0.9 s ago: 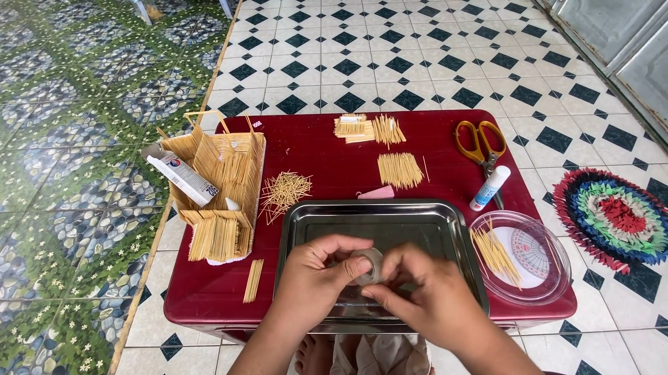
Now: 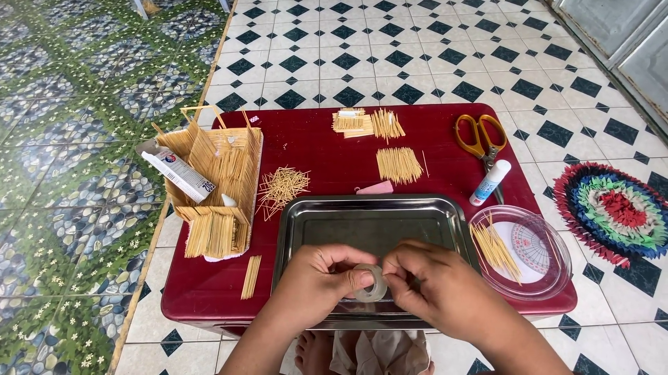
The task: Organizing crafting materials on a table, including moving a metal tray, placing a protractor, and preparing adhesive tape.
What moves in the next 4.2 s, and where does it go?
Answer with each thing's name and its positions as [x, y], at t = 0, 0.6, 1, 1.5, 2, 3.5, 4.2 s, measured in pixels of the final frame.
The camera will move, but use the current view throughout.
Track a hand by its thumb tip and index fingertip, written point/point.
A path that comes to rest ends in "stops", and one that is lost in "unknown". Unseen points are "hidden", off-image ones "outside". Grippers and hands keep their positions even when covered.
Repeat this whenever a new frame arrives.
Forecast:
roll of clear adhesive tape: [368, 282] [358, 275] [363, 268] [370, 271] [377, 266] [375, 260] [371, 265]
left hand: [373, 276]/[379, 262] [360, 268]/[365, 258] [362, 261]/[369, 253] [369, 263]/[375, 258] [392, 287]/[388, 241] [369, 247]/[373, 239] [360, 239]/[367, 240]
right hand: [386, 279]/[390, 280] [385, 277]/[387, 275] [397, 255]/[380, 239] [385, 257]/[378, 257] [388, 259]/[385, 263] [370, 282]/[369, 243] [370, 289]/[367, 250]

